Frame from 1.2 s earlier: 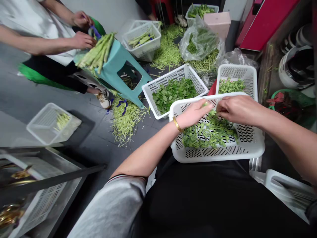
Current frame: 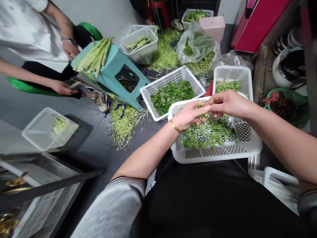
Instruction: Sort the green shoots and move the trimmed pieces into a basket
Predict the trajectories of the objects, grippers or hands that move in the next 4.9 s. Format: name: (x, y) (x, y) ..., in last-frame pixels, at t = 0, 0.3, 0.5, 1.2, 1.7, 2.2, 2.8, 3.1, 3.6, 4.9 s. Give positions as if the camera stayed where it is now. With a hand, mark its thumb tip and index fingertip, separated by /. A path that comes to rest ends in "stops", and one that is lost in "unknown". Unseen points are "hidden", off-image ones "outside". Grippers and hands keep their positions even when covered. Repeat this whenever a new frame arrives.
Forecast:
handful of trimmed green shoots: (201, 110) (197, 112) (197, 112) (197, 111) (204, 113) (198, 113) (193, 114) (196, 115) (193, 113) (199, 102)
left hand: (214, 108)/(207, 109) (206, 105)/(199, 107) (211, 106)/(202, 109) (210, 104)/(203, 107) (220, 120)/(212, 119) (215, 109)/(204, 112) (202, 102)/(199, 108) (208, 100)/(205, 107) (209, 105)/(202, 108) (215, 105)/(205, 100)
right hand: (205, 106)/(206, 110) (215, 114)/(217, 118) (215, 113)/(217, 117) (208, 109)/(211, 113) (220, 122)/(223, 125) (220, 119)/(221, 122) (211, 122)/(213, 125) (203, 101)/(207, 106) (213, 124)/(216, 124) (208, 98)/(214, 111)

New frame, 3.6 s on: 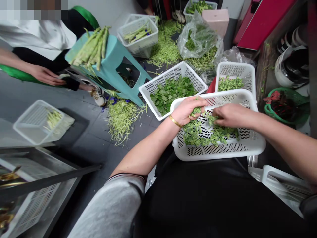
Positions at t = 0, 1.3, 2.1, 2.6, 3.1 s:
handful of trimmed green shoots: (196, 110) (203, 98) (202, 105) hidden hidden
left hand: (213, 102)/(205, 105) (220, 102)/(209, 96) (212, 108)/(209, 103) (244, 57)/(232, 54) (210, 96)/(199, 105)
right hand: (215, 121)/(218, 121) (214, 94)/(218, 108) (226, 124)/(219, 125) (215, 143)/(209, 143) (224, 142)/(219, 145)

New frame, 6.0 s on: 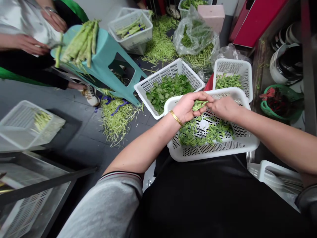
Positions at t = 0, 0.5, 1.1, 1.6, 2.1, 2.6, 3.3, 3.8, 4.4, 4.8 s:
handful of trimmed green shoots: (199, 105) (200, 106) (197, 103) (203, 107) (199, 107) (199, 105) (200, 111) (207, 113) (203, 111) (204, 112)
left hand: (207, 98)/(210, 100) (214, 92)/(210, 102) (211, 93)/(205, 96) (216, 100)/(207, 103) (216, 96)/(208, 102) (211, 96)/(207, 99) (217, 103)/(215, 105) (217, 112)/(216, 118) (221, 103)/(216, 109) (224, 107)/(217, 112)
right hand: (214, 105)/(213, 111) (217, 120)/(214, 121) (221, 110)/(222, 113) (208, 110)/(214, 111) (217, 112)/(219, 115) (218, 124)/(218, 129) (223, 119)/(221, 121) (222, 111)/(220, 115) (221, 99)/(223, 106) (238, 80)/(243, 91)

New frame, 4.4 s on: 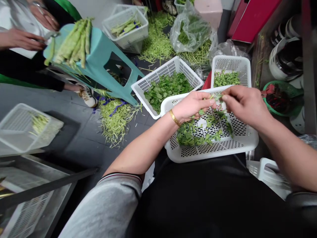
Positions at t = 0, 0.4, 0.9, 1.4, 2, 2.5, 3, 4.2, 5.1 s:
handful of trimmed green shoots: (201, 110) (202, 112) (196, 105) (198, 111) (195, 106) (194, 101) (196, 104) (192, 105) (201, 117)
left hand: (219, 102)/(214, 108) (222, 106)/(214, 111) (212, 93)/(205, 101) (220, 94)/(209, 104) (214, 93)/(206, 97) (210, 83)/(200, 93) (217, 91)/(204, 98) (209, 96)/(201, 99) (224, 105)/(222, 111)
right hand: (219, 98)/(221, 105) (235, 78)/(241, 89) (219, 112)/(218, 115) (217, 110)/(219, 113) (212, 121)/(215, 124) (205, 114)/(206, 113) (205, 95)/(211, 98) (203, 101)/(205, 101) (229, 125)/(229, 130)

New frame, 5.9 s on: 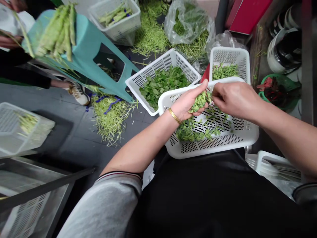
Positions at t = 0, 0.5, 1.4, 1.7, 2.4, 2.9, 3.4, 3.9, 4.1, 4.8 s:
handful of trimmed green shoots: (200, 101) (198, 104) (202, 106) (203, 103) (195, 100) (192, 98) (216, 74) hidden hidden hidden
left hand: (217, 77)/(209, 97) (210, 98)/(208, 96) (215, 89)/(210, 94) (226, 84)/(213, 91) (204, 86)/(204, 88) (200, 80)/(199, 85) (231, 62)/(230, 62) (233, 48)/(231, 51) (200, 85)/(198, 85) (191, 89)/(192, 91)
right hand: (214, 96)/(214, 97) (227, 109)/(229, 112) (208, 100)/(218, 104) (210, 100)/(217, 104) (216, 101)/(221, 104) (215, 100)/(222, 107) (208, 133)/(205, 136) (206, 135)/(203, 138) (213, 134)/(209, 139) (197, 118)/(191, 109)

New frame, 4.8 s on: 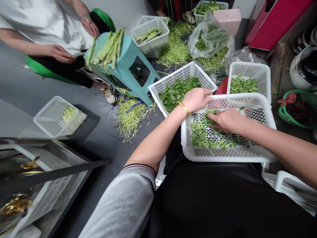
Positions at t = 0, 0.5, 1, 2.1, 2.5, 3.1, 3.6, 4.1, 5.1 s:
handful of trimmed green shoots: hidden hidden (211, 109) (211, 106) (211, 105) (211, 119) (214, 109) (185, 103) (192, 108)
left hand: (211, 97)/(212, 99) (209, 93)/(210, 96) (213, 107)/(209, 110) (210, 98)/(199, 99) (223, 107)/(218, 114) (224, 123)/(219, 127) (228, 93)/(225, 104) (199, 82)/(195, 97) (210, 91)/(201, 101)
right hand: (212, 125)/(208, 116) (218, 118)/(220, 119) (216, 109)/(224, 115) (219, 115)/(221, 117) (224, 106)/(223, 108) (222, 121)/(223, 125) (225, 97)/(230, 107) (218, 119)/(212, 119) (209, 109)/(213, 110)

